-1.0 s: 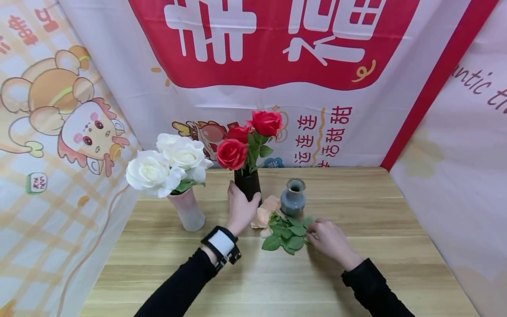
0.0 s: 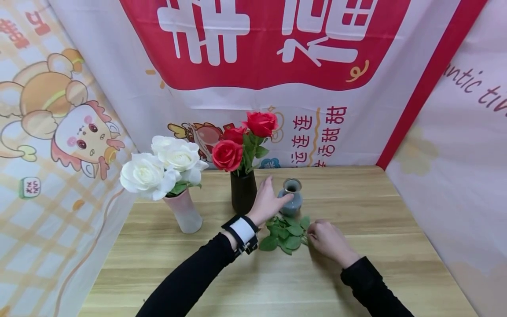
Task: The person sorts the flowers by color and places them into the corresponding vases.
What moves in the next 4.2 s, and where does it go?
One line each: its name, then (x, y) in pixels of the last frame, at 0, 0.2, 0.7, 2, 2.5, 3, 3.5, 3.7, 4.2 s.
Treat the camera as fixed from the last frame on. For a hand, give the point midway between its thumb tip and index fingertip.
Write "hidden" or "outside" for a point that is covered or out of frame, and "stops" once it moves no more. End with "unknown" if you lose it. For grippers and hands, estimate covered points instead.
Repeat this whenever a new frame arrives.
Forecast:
peach rose: (291, 228) (291, 228) (291, 228) (292, 230) (292, 231) (293, 231) (293, 231) (296, 230) (300, 232)
left hand: (278, 183) (278, 182) (282, 183) (291, 197) stops

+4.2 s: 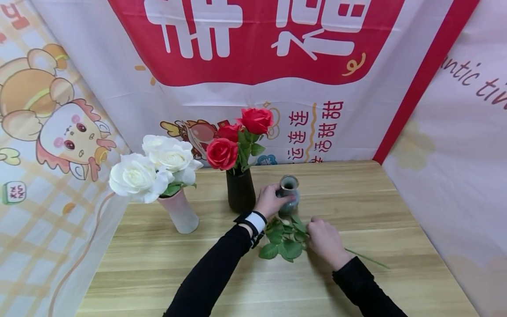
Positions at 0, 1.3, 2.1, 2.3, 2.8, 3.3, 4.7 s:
peach rose: (298, 230) (310, 229) (324, 197) (331, 191) (356, 172) (369, 172) (372, 166)
right hand: (309, 236) (324, 222) (327, 205) (329, 202) (340, 192) (344, 184) (343, 170)

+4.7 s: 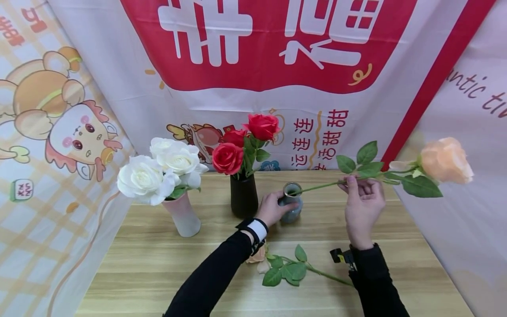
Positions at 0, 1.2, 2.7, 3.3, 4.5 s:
peach rose: (377, 174) (314, 174) (318, 172) stops
right hand: (349, 177) (298, 184) (304, 203) (290, 237) (284, 259)

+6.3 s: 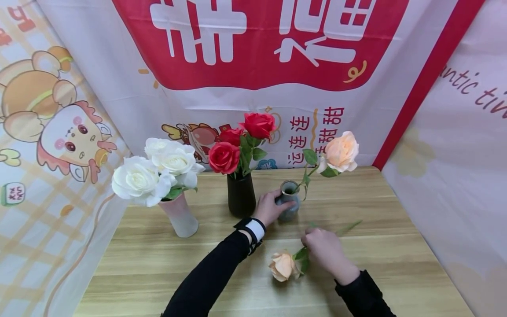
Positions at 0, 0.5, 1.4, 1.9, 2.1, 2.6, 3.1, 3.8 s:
peach rose: (306, 250) (314, 228) (365, 197) (382, 189) (383, 186) (382, 183) (373, 181) (339, 180)
right hand: (306, 245) (310, 225) (371, 191) (383, 185) (390, 182) (386, 180) (375, 180) (336, 177)

